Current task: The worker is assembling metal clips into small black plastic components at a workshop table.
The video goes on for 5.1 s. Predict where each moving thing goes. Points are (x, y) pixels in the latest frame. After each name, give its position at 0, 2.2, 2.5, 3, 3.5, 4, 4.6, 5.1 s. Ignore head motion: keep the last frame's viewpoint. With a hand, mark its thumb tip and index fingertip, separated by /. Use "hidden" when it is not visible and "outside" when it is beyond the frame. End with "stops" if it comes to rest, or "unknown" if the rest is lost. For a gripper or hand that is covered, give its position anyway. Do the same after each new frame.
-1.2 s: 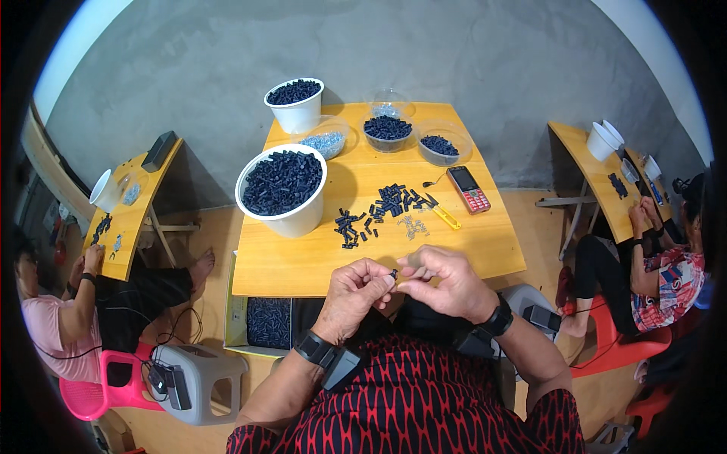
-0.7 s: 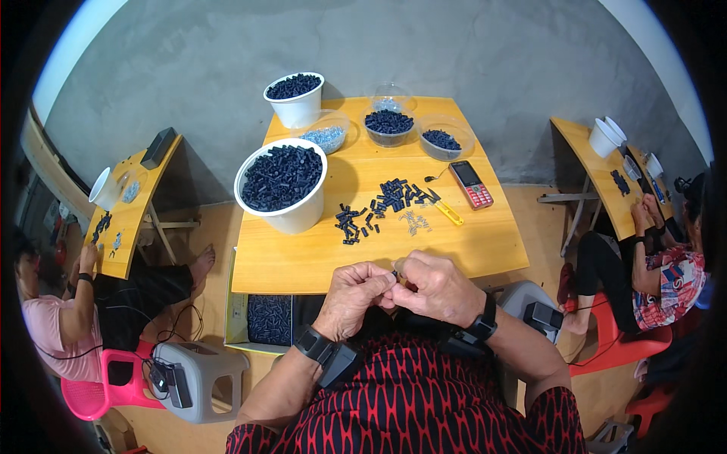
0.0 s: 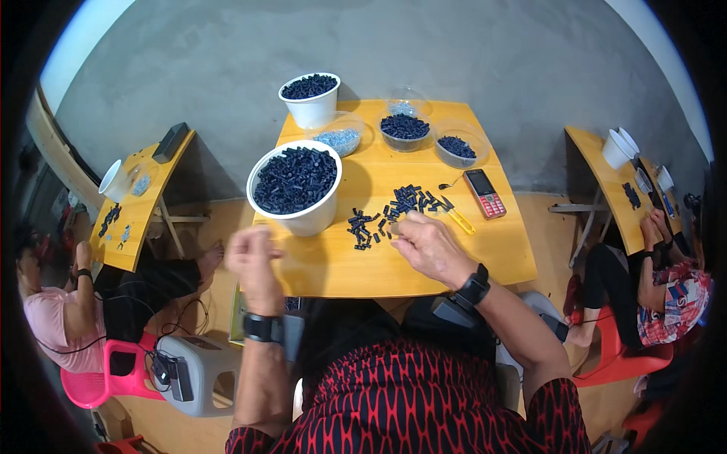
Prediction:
small gray metal block tool: (393, 228) hidden hidden (420, 261) (411, 267) (416, 266) (416, 276) (402, 284)
left hand: (262, 231)/(265, 232) (390, 285)/(391, 279) (386, 286)/(387, 279) (390, 291)/(385, 284) (394, 295)/(389, 287) stops
right hand: (398, 244)/(397, 236) (447, 242)/(450, 242) (444, 241)/(446, 237) (404, 281)/(401, 275) (399, 287)/(396, 283) (401, 286)/(400, 282) (398, 293)/(399, 289) (398, 293)/(401, 291)

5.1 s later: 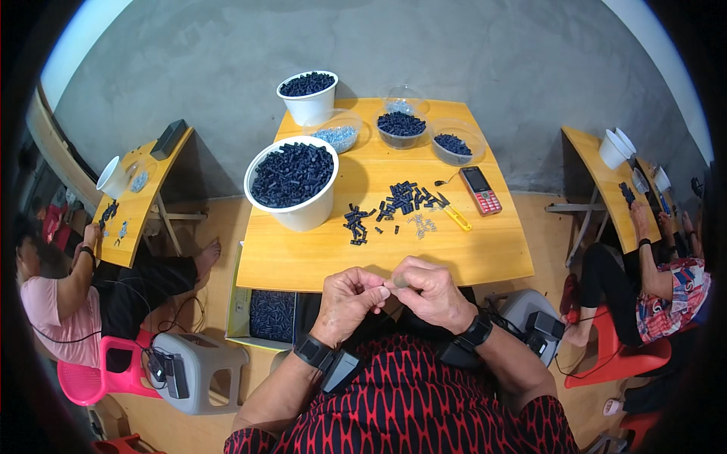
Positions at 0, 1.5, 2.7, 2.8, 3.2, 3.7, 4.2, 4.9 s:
small gray metal block tool: (400, 279) (403, 258) (396, 262) (390, 269) (388, 272) (384, 276) (400, 223) (360, 240)
left hand: (386, 289)/(382, 287) (377, 279)/(377, 273) (378, 282)/(381, 277) (379, 280)/(382, 278) (380, 283)/(382, 286) (380, 281)/(379, 285) (199, 250)/(197, 254) (237, 290)/(241, 298)
right hand: (395, 288)/(398, 286) (392, 274)/(390, 270) (389, 291)/(393, 277) (383, 295)/(395, 282) (387, 292)/(394, 284) (386, 293)/(392, 286) (400, 230)/(400, 226) (360, 252)/(361, 246)

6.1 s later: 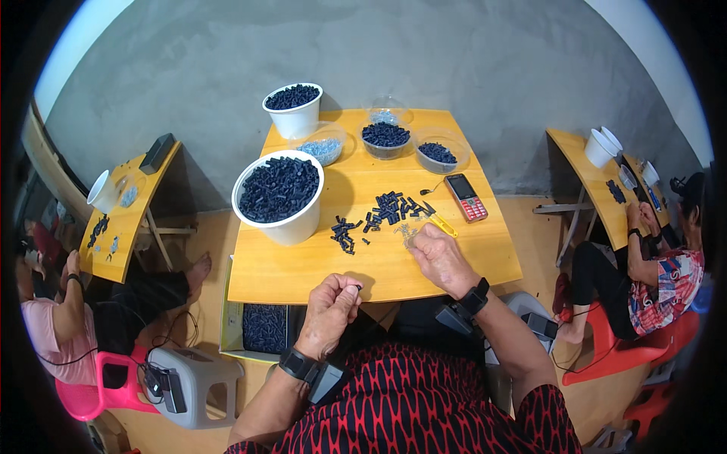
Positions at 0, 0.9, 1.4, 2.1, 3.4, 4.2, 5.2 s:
small gray metal block tool: (410, 243) (403, 261) (380, 270) (384, 275) (393, 261) (385, 277) (375, 282)
right hand: (414, 248)/(414, 247) (393, 276)/(394, 274) (376, 281)/(375, 278) (378, 290)/(378, 285) (379, 278)/(377, 274) (379, 287)/(382, 286) (372, 303)/(376, 289)

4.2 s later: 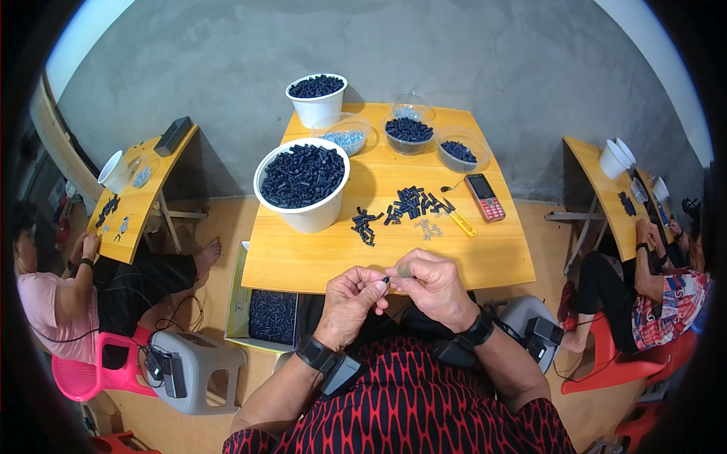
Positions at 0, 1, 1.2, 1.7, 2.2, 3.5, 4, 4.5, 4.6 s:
small gray metal block tool: (404, 270) (393, 275) (393, 277) (372, 260) hidden (412, 269) (434, 231) (439, 237) (441, 236)
small black plastic component: hidden hidden hidden hidden hidden (390, 277) (372, 274) stops
left hand: (383, 282)/(383, 280) (382, 283)/(390, 285) (384, 286)/(389, 291) (349, 266)/(353, 273) (227, 269)/(232, 277) (389, 281)/(387, 276) (372, 275)/(371, 277) stops
right hand: (397, 281)/(401, 279) (389, 296)/(394, 282) (390, 298)/(394, 285) (370, 282)/(368, 266) (372, 228)/(380, 226) (398, 283)/(395, 279) (438, 239)/(439, 237) (439, 244)/(442, 243) (439, 244)/(442, 243)

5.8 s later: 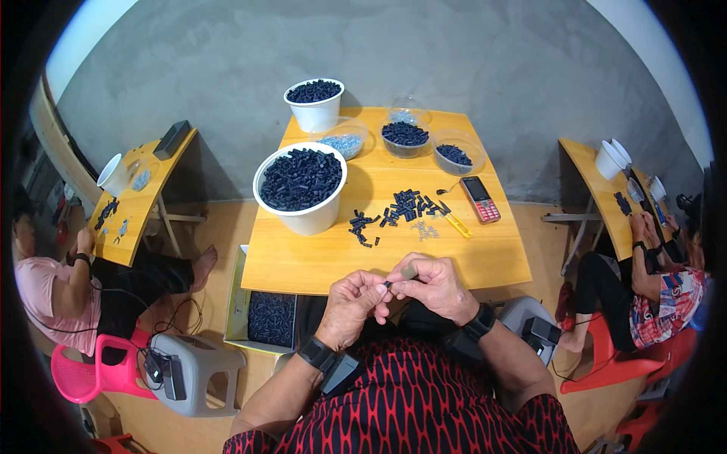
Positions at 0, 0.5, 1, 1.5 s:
small gray metal block tool: (409, 271) (409, 269) (396, 285) (379, 231)
small black plastic component: (387, 284) (386, 283) (382, 286) (356, 266)
left hand: (382, 286)/(384, 283) (382, 287)/(383, 281) (382, 289)/(381, 286) (354, 269)/(355, 264)
right hand: (396, 282)/(393, 280) (395, 282)/(392, 279) (393, 292)/(392, 290) (381, 243)/(379, 233)

